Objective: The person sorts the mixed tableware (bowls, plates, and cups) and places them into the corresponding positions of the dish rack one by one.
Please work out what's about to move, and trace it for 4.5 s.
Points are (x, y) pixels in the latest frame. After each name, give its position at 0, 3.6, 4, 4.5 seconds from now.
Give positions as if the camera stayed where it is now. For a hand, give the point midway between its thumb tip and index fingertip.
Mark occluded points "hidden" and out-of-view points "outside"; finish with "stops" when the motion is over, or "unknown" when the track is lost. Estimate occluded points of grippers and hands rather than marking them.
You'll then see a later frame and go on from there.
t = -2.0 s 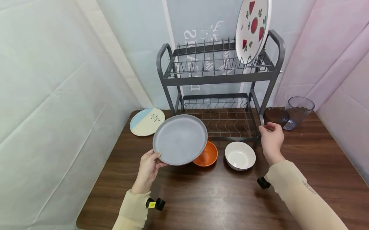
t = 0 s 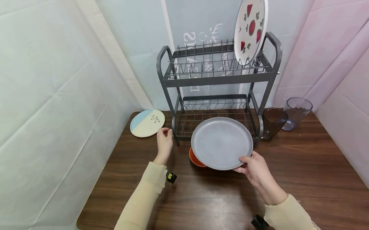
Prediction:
gray round plate: (222, 143) (235, 85) (232, 79) (227, 73)
left hand: (172, 130) (178, 120) stops
right hand: (245, 154) (262, 95) (260, 87) (256, 75)

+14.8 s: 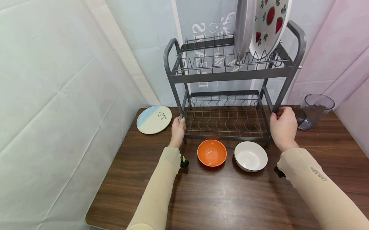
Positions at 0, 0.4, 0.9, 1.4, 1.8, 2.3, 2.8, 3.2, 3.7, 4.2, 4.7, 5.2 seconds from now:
left hand: (186, 118) (186, 118) (186, 118) (185, 119) (168, 128) (148, 135) (149, 134) stops
right hand: (283, 110) (282, 116) (281, 118) (280, 120) stops

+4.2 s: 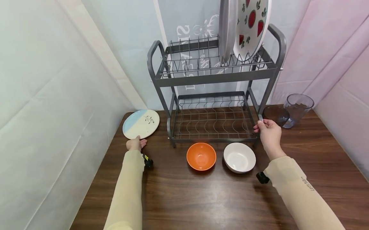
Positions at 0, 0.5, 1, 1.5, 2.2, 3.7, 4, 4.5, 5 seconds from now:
blue and cream plate with sprig motif: (141, 124) (141, 124) (141, 125) (144, 126) (145, 126) (146, 135) (146, 137) (142, 138) (140, 141)
left hand: (139, 138) (138, 139) (138, 139) (138, 140) (142, 140) (139, 148) (138, 150) (135, 153) (134, 157)

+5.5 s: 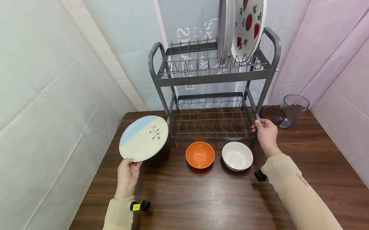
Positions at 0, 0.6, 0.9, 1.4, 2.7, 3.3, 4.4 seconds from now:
blue and cream plate with sprig motif: (144, 139) (152, 139) (159, 140) (169, 139) (204, 131) (216, 131) (231, 126)
left hand: (134, 157) (140, 159) (145, 160) (154, 157) (187, 147) (191, 142) (171, 120)
right hand: (261, 120) (261, 120) (261, 120) (262, 121) (223, 145) (233, 145) (254, 144)

